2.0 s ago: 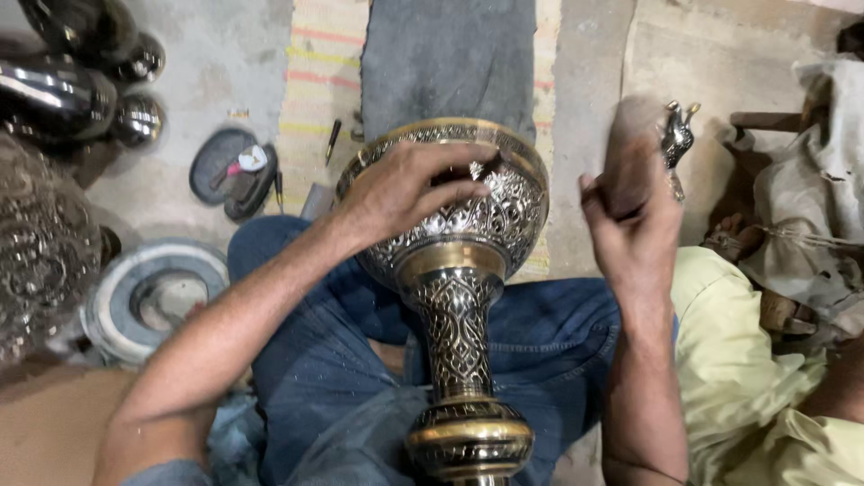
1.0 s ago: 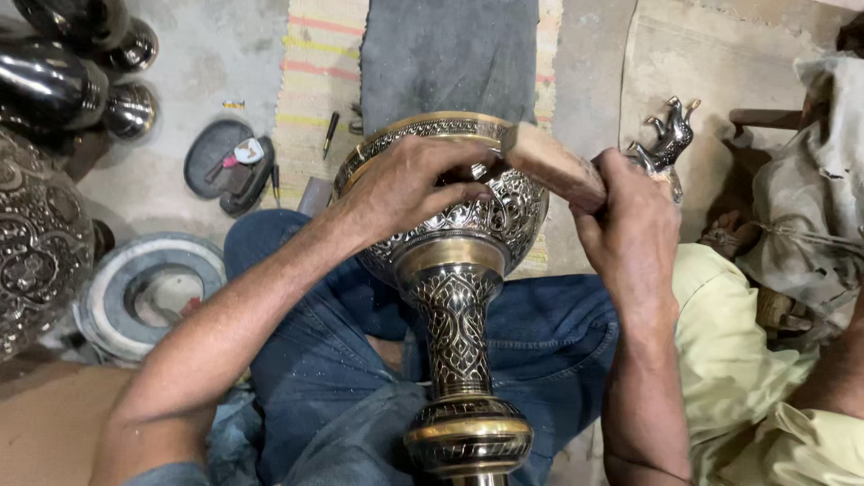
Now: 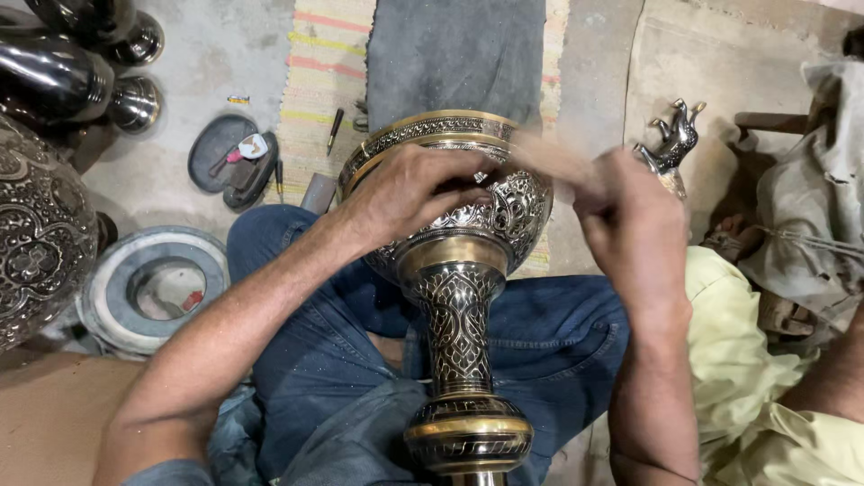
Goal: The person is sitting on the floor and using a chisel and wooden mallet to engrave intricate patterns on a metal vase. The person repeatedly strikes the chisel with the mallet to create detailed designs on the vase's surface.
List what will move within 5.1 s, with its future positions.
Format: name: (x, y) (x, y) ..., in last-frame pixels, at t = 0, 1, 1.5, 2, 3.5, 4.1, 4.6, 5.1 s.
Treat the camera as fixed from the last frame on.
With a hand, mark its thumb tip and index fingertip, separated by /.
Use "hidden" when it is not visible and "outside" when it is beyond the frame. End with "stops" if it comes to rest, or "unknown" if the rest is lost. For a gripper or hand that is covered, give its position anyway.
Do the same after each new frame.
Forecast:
engraved metal vase with brass bands: (454, 263) (456, 262) (445, 266) (436, 259) stops
wooden stick mallet: (578, 173) (567, 177) (501, 55) (373, 42) (425, 38) (426, 38) (434, 65) (443, 61)
small steel chisel: (494, 175) (458, 187) (359, 171) (369, 174) (372, 179) (381, 181) (382, 175) (389, 178)
left hand: (479, 206)/(493, 177) (473, 207)/(481, 188) (382, 172)/(371, 166) (391, 178)/(380, 172) (394, 177)/(381, 170) (400, 185)/(392, 169) (400, 182)/(392, 168) (407, 185)/(402, 175)
right hand: (581, 188)/(609, 176) (571, 190)/(593, 172) (478, 72)/(466, 47) (359, 78)/(314, 57) (416, 86)/(354, 47) (407, 81)/(368, 54) (436, 87)/(392, 61) (421, 90)/(399, 59)

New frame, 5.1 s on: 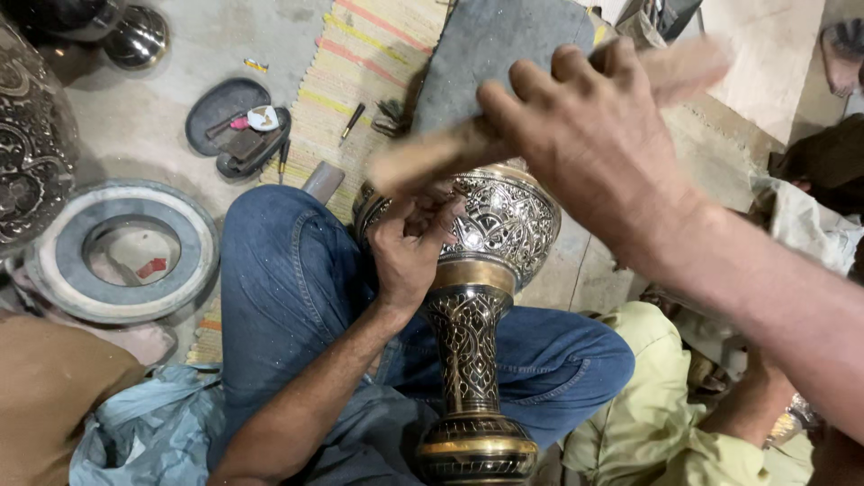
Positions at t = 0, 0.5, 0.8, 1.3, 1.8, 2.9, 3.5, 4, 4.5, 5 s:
wooden stick mallet: (551, 115) (581, 117) (550, 124) (583, 124) (553, 143) (601, 150) (612, 160) (584, 169) (617, 163) (611, 162)
small steel chisel: (437, 197) (439, 200) (443, 191) (447, 202) (449, 191) (448, 214) (450, 216) (467, 210) (459, 213) (468, 204)
left hand: (457, 210)/(448, 197) (462, 206)/(450, 198) (459, 208)/(449, 191) (469, 208)/(459, 199) (471, 209)/(461, 193) (479, 214)/(469, 200) (483, 215)/(469, 200) (487, 220)/(481, 204) (481, 218)/(471, 196) (481, 216)/(470, 207)
right hand: (516, 132)/(510, 98) (535, 136)/(530, 102) (522, 138)/(531, 106) (536, 137)/(539, 108) (554, 154)/(542, 120) (561, 157)/(567, 128) (581, 158)/(585, 141) (587, 171)/(586, 152) (591, 171)/(598, 141) (603, 167)/(609, 143)

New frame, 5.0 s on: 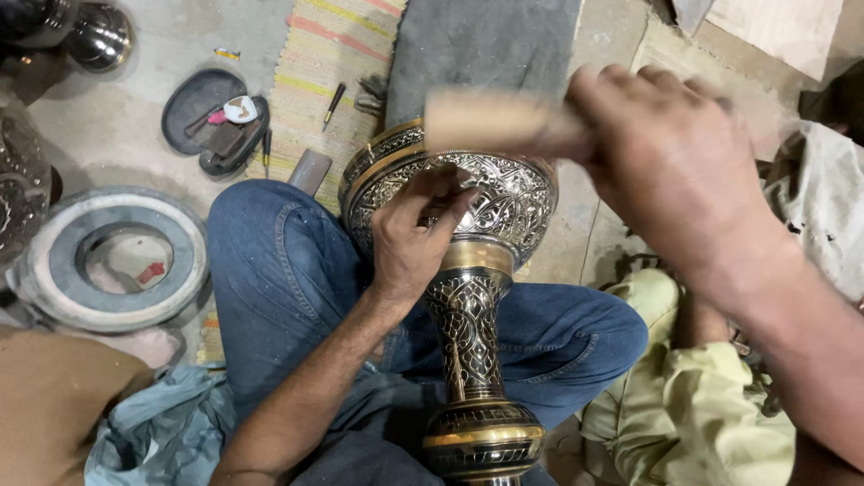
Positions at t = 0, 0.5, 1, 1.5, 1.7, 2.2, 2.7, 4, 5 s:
engraved metal vase with brass bands: (467, 267) (467, 270) (465, 266) (475, 266) (479, 270) (491, 267) (485, 261) stops
wooden stick mallet: (601, 130) (602, 141) (618, 148) (629, 162) (592, 215) (592, 229) (614, 241) (622, 213) (606, 210)
small steel chisel: (454, 186) (450, 198) (449, 201) (462, 130) (545, 172) (566, 188) (553, 192) (546, 158) (547, 183)
left hand: (468, 198)/(457, 189) (474, 201)/(464, 185) (473, 205)/(463, 190) (478, 152)/(477, 106) (538, 197)/(560, 169) (543, 204)/(565, 189) (532, 211)/(560, 202) (523, 179)/(540, 157) (526, 203)/(551, 184)
right hand: (593, 137)/(597, 108) (578, 151)/(595, 114) (584, 141)/(594, 116) (593, 184)/(635, 184) (563, 221)/(589, 211) (567, 222)/(591, 211) (598, 226)/(623, 227) (604, 226)/(636, 200) (602, 222)/(638, 208)

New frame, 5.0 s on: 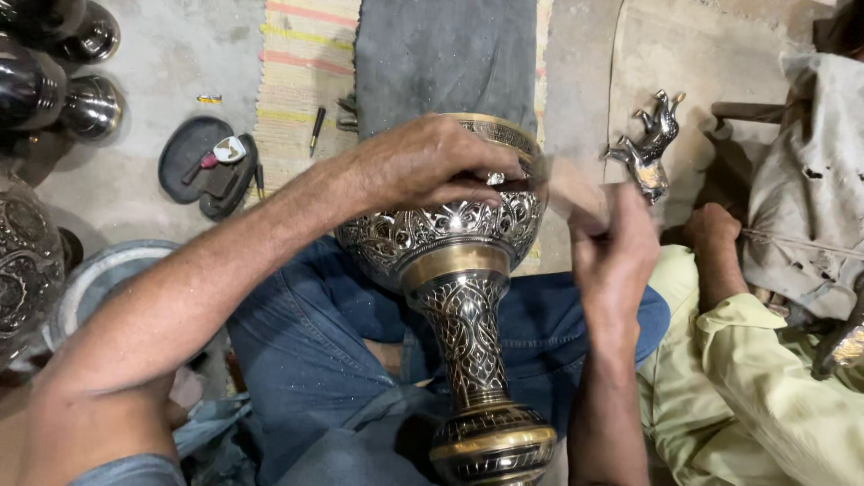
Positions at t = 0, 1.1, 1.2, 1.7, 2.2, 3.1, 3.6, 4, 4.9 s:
wooden stick mallet: (583, 200) (620, 178) (580, 182) (614, 151) (565, 138) (554, 72) (588, 59) (595, 69) (568, 94)
small steel chisel: (510, 184) (502, 174) (499, 166) (489, 164) (469, 159) (411, 171) (418, 180) (420, 187) (433, 166)
left hand: (491, 207)/(516, 184) (483, 198)/(501, 174) (482, 192)/(496, 166) (476, 193)/(491, 153) (464, 190)/(465, 163) (436, 184)/(416, 168) (445, 178)/(420, 177) (445, 182)/(420, 168) (454, 184)/(440, 174)
right hand: (581, 213)/(615, 193) (583, 200)/(608, 185) (584, 202)/(603, 181) (575, 185)/(604, 163) (572, 162)/(585, 128) (526, 86)/(522, 51) (548, 82)/(529, 56) (545, 88)/(536, 59) (551, 107)/(557, 70)

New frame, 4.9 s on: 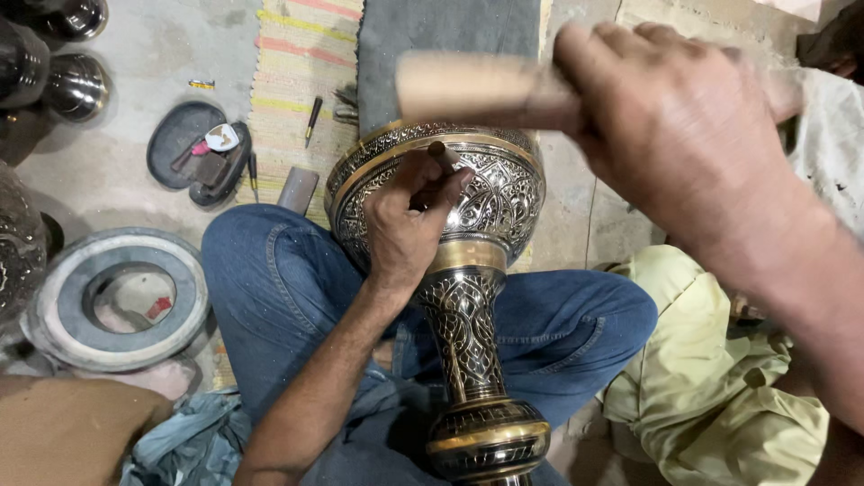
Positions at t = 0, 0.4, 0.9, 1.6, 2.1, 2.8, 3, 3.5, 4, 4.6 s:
engraved metal vase with brass bands: (459, 266) (459, 266) (458, 268) (453, 271) (453, 265) (453, 270) (449, 269) (447, 259) (457, 253) (476, 263)
wooden stick mallet: (594, 94) (597, 98) (615, 110) (588, 157) (578, 187) (587, 165) (577, 178) (589, 186) (568, 158) (568, 158)
small steel chisel: (443, 159) (447, 159) (445, 174) (322, 112) (352, 97) (312, 145) (320, 124) (294, 109) (314, 112) (422, 53)
left hand: (464, 179)/(449, 168) (467, 182)/(452, 167) (465, 185)/(451, 166) (331, 131)/(319, 120) (351, 116)/(344, 104) (320, 161)/(320, 162) (327, 144)/(324, 142) (307, 119)/(308, 110) (322, 128)/(325, 135) (425, 69)/(428, 40)
right hand: (574, 107)/(584, 70) (572, 106)/(589, 75) (586, 107)/(594, 90) (552, 162)/(558, 156) (550, 191)/(551, 188) (556, 166)/(564, 157) (547, 177)/(547, 177) (557, 184)/(578, 185) (561, 238)/(593, 209) (445, 360)/(509, 347)

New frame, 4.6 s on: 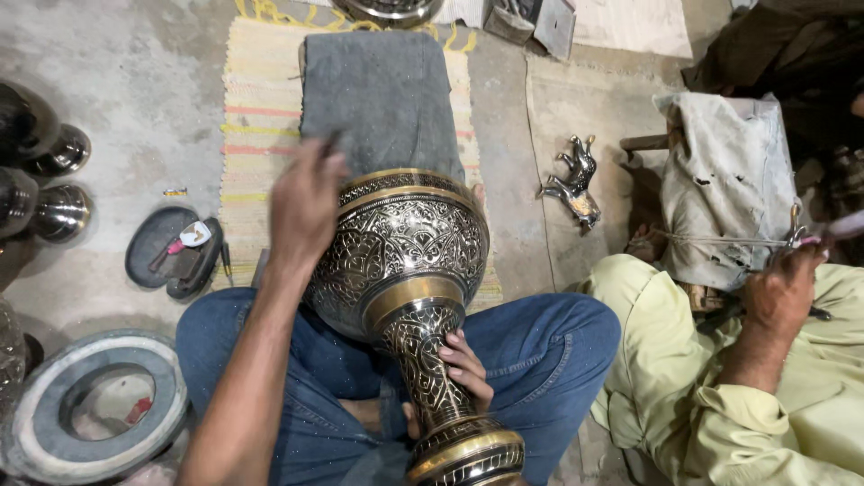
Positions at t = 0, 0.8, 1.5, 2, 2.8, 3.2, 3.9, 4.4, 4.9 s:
engraved metal vase with brass bands: (414, 302) (477, 118) (457, 56) (387, 58) (389, 78) (417, 92) (399, 89) (424, 104) (423, 122)
wooden stick mallet: (479, 203) (479, 203) (479, 203) (479, 203) (479, 203) (479, 203) (479, 203) (510, 232) (532, 232)
small steel chisel: (331, 146) (278, 151) (369, 251) (276, 234) (289, 239) (316, 169) (281, 167) (285, 78) (445, 185)
left hand: (333, 157)/(336, 136) (285, 156)/(311, 159) (368, 241)/(373, 235) (286, 243)/(290, 248) (297, 244)/(286, 231) (343, 189)/(340, 165) (291, 183)/(279, 164) (289, 91)/(284, 69) (441, 214)/(448, 180)
right hand: (405, 398)/(459, 371) (550, 24)/outside outside (384, 30)/outside (360, 80)/outside (525, 180)/(532, 180) (493, 121)/(485, 129) (485, 205)/(486, 210) (499, 257)/(530, 229)

